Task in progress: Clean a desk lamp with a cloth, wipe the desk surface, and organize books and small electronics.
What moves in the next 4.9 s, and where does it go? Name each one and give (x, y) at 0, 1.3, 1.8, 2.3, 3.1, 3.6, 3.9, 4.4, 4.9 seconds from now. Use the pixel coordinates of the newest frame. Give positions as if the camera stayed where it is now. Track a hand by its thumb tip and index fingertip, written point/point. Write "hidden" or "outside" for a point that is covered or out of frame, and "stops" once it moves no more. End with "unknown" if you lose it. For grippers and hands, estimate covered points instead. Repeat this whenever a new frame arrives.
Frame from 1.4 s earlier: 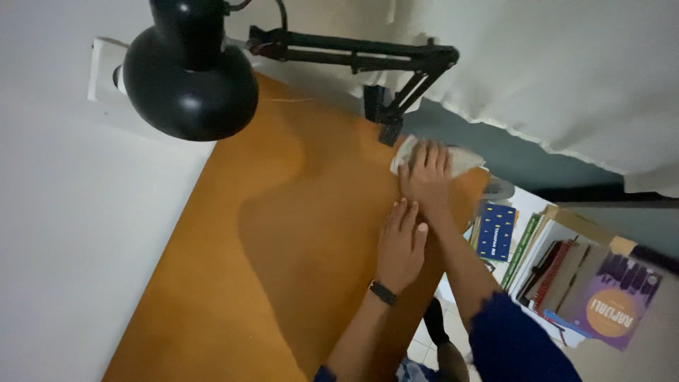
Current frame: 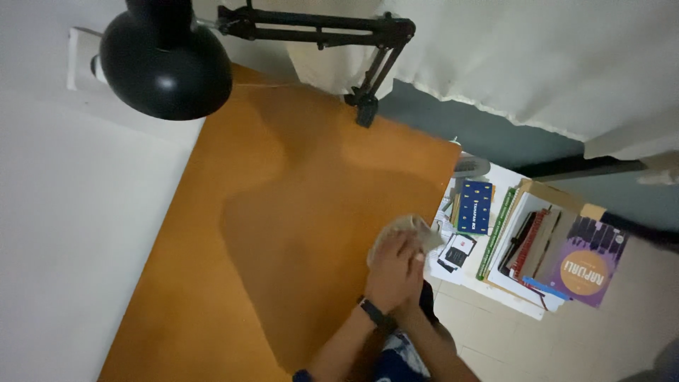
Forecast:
off-white cleaning cloth: (406, 238) (447, 173) (435, 212) (385, 292) (333, 297) (370, 185) (330, 185) (325, 257) outside
left hand: (419, 257)/(415, 235) (464, 203)/(457, 179) (463, 244)/(450, 215) (392, 338)/(379, 313) outside/(310, 358) (352, 278)/(337, 259) (334, 261)/(319, 248) (326, 349)/(312, 335) outside
right hand: (400, 214)/(414, 195) (456, 198)/(452, 176) (426, 237)/(418, 227) (361, 333)/(366, 305) (323, 350)/(316, 324) (350, 222)/(351, 195) (323, 223)/(313, 196) (322, 305)/(307, 284) outside

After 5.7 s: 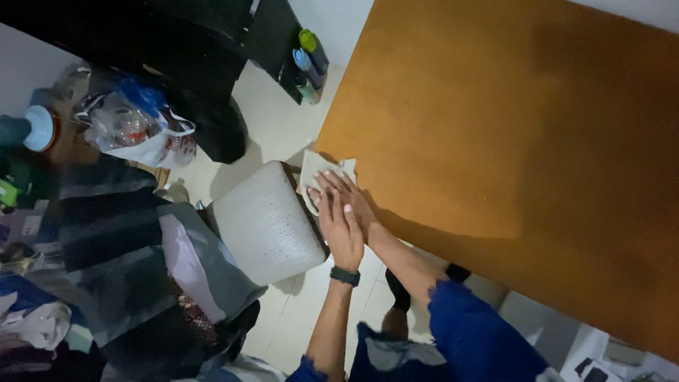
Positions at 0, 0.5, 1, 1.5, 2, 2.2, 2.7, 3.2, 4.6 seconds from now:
off-white cleaning cloth: (326, 179) (481, 232) (560, 255) (644, 280) (652, 279) (673, 276) stops
left hand: (351, 208)/(339, 192) (500, 268)/(494, 245) outside outside (677, 327)/outside (659, 373)/outside outside outside outside
right hand: (324, 208)/(314, 185) (487, 270)/(496, 244) (665, 339)/(665, 319) outside outside outside outside outside outside

